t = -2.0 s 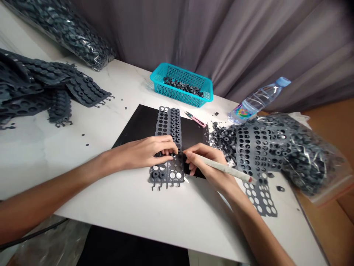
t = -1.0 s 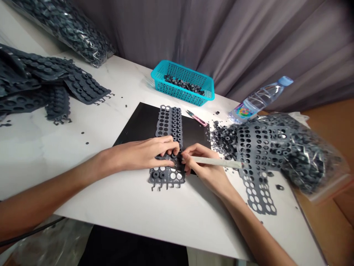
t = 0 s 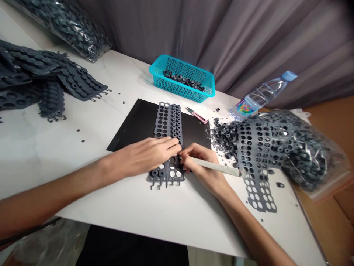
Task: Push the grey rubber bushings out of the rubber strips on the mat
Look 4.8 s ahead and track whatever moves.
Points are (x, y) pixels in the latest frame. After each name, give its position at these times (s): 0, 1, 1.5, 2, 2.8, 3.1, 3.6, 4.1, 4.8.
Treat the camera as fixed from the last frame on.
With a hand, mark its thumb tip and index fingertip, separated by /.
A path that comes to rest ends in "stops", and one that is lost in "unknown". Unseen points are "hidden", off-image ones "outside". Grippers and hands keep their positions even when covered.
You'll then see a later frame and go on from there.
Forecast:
white pen-shaped craft knife: (211, 165) (215, 161) (212, 162) (212, 167) (221, 160) (220, 161) (218, 162) (215, 160) (210, 165)
grey perforated rubber strip: (168, 143) (165, 146) (165, 146) (170, 150) (167, 149) stops
grey rubber bushing: (174, 152) (176, 150) (177, 151) (178, 149) (179, 145) (181, 146) (182, 146) (183, 71) hidden
left hand: (168, 154)/(173, 158) (179, 152)/(182, 151) (178, 149)/(181, 151) (181, 130)/(182, 132) (180, 140)/(185, 143) (181, 140)/(186, 143) (183, 142)/(187, 144) (187, 74)/(187, 73) (169, 152)/(175, 152)
right hand: (181, 156)/(183, 160) (189, 150)/(189, 153) (186, 154)/(187, 155) (185, 157)/(186, 160) (195, 142)/(194, 146) (194, 143)/(194, 148) (193, 144)/(193, 148) (193, 144)/(191, 148) (183, 153)/(183, 156)

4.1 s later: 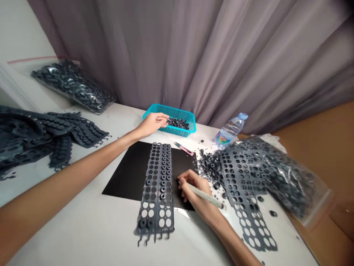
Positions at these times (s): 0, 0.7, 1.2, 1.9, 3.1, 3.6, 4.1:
white pen-shaped craft knife: (201, 194) (195, 200) (196, 200) (195, 200) (203, 196) (200, 197) (194, 196)
grey rubber bushing: hidden (163, 189) (163, 190) (155, 153) (173, 123) hidden hidden
left hand: (170, 123)/(171, 121) (159, 190)/(165, 189) (161, 193)/(167, 191) (154, 155)/(156, 157) (172, 122)/(175, 126) (167, 172)/(169, 173) (161, 188)/(168, 184)
right hand: (181, 179)/(180, 183) (172, 190)/(173, 193) (172, 193)/(172, 194) (172, 193)/(172, 195) (181, 179)/(182, 183) (177, 183)/(176, 187) (171, 187)/(172, 188)

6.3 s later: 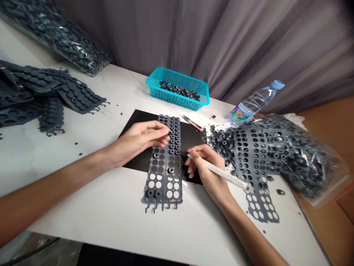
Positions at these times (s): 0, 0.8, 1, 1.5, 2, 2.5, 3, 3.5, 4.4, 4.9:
white pen-shaped craft knife: (217, 171) (218, 171) (217, 170) (216, 174) (213, 167) (211, 167) (209, 169) (221, 167) (217, 172) (206, 169)
grey rubber bushing: (169, 132) (174, 149) (174, 148) (176, 83) hidden hidden hidden hidden hidden hidden
grey rubber bushing: hidden hidden hidden hidden (178, 151) (178, 152) (177, 111) (176, 140) hidden hidden
left hand: (170, 129)/(171, 132) (173, 138)/(177, 147) (173, 139)/(178, 147) (181, 82)/(184, 80) (176, 157)/(180, 152) (176, 155)/(181, 151) (176, 118)/(176, 121) (175, 136)/(178, 138) (180, 122)/(183, 122) (168, 153)/(176, 151)
right hand: (191, 151)/(190, 153) (193, 150)/(193, 154) (193, 151)/(193, 154) (194, 152)/(192, 158) (189, 153)/(187, 156) (187, 152)/(185, 157) (186, 156)/(186, 160) (196, 146)/(194, 151) (192, 152)/(190, 157) (181, 154)/(182, 158)

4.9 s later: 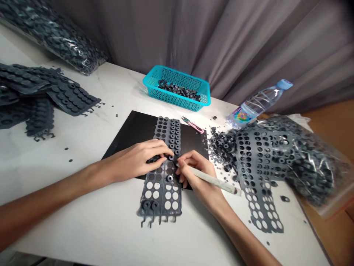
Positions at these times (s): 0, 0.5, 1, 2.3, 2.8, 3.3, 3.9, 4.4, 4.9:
white pen-shaped craft knife: (206, 177) (206, 178) (207, 178) (219, 173) (217, 187) (237, 185) (257, 181) (210, 189) (208, 188)
grey perforated rubber strip: (164, 166) (164, 166) (165, 167) (165, 167) (165, 167) (164, 166) (164, 160) stops
grey rubber bushing: (170, 157) (170, 157) (157, 111) (173, 156) (174, 156) hidden hidden hidden hidden
grey rubber bushing: (170, 178) (170, 178) (170, 178) (170, 178) (170, 178) (170, 178) (170, 178) (170, 178) (167, 170)
left hand: (165, 159)/(174, 157) (167, 160)/(175, 157) (156, 112)/(160, 117) (172, 151)/(177, 154) (175, 155)/(178, 155) (178, 179)/(180, 164) (171, 179)/(178, 161) (168, 179)/(175, 165) (168, 179)/(174, 168)
right hand: (179, 160)/(180, 164) (179, 160)/(180, 165) (182, 158)/(183, 165) (194, 151)/(195, 157) (190, 159)/(186, 156) (215, 151)/(211, 151) (221, 151)/(221, 154) (179, 172)/(178, 174) (178, 171)/(177, 175)

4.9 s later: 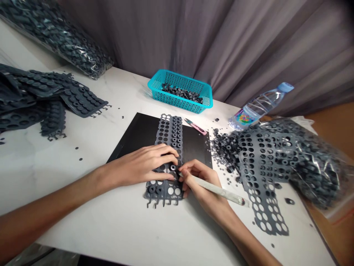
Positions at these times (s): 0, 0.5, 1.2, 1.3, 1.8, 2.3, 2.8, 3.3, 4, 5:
white pen-shaped craft knife: (212, 188) (210, 193) (233, 179) (234, 179) (234, 182) (227, 182) (208, 204) (192, 188) (214, 216) (215, 180)
grey perforated rubber strip: (168, 157) (169, 158) (168, 160) (168, 160) (168, 160) (168, 160) (167, 161) (166, 159) (167, 167) (166, 179)
grey rubber bushing: (173, 168) (174, 162) (176, 152) (176, 155) (179, 161) (179, 161) (176, 126) hidden hidden hidden
left hand: (173, 178)/(178, 168) (173, 155)/(174, 158) (174, 149)/(178, 149) (175, 152)/(179, 152) (177, 157)/(182, 159) (177, 159)/(183, 158) (177, 124)/(179, 123) (175, 92)/(176, 90) (176, 165)/(182, 149) (180, 166)/(180, 162)
right hand: (182, 170)/(181, 174) (181, 174)/(182, 182) (204, 154)/(202, 158) (205, 154)/(204, 157) (205, 155)/(203, 158) (201, 159)/(200, 161) (186, 176)/(179, 174) (179, 178)/(179, 177) (178, 195)/(180, 197) (188, 165)/(188, 169)

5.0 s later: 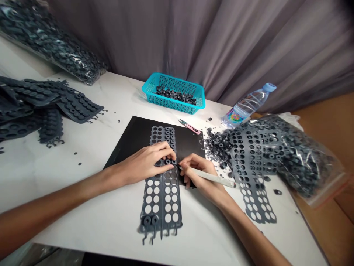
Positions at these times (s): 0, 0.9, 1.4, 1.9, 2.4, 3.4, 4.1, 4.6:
white pen-shaped craft knife: (207, 176) (207, 178) (207, 175) (206, 175) (205, 175) (215, 176) (215, 183) (214, 184)
grey rubber bushing: (173, 162) (174, 161) (174, 161) (174, 161) (171, 131) (178, 165) (188, 133) hidden
left hand: (174, 165)/(175, 162) (169, 161)/(174, 163) (174, 165)/(178, 160) (174, 165)/(176, 161) (172, 138)/(172, 139) (177, 160)/(184, 160) (190, 129)/(192, 128) (174, 119)/(177, 118)
right hand: (182, 163)/(182, 168) (182, 167)/(182, 170) (185, 162)/(185, 166) (183, 163)/(183, 167) (183, 164)/(184, 169) (190, 157)/(191, 161) (193, 157)/(193, 163) (191, 159)/(190, 164)

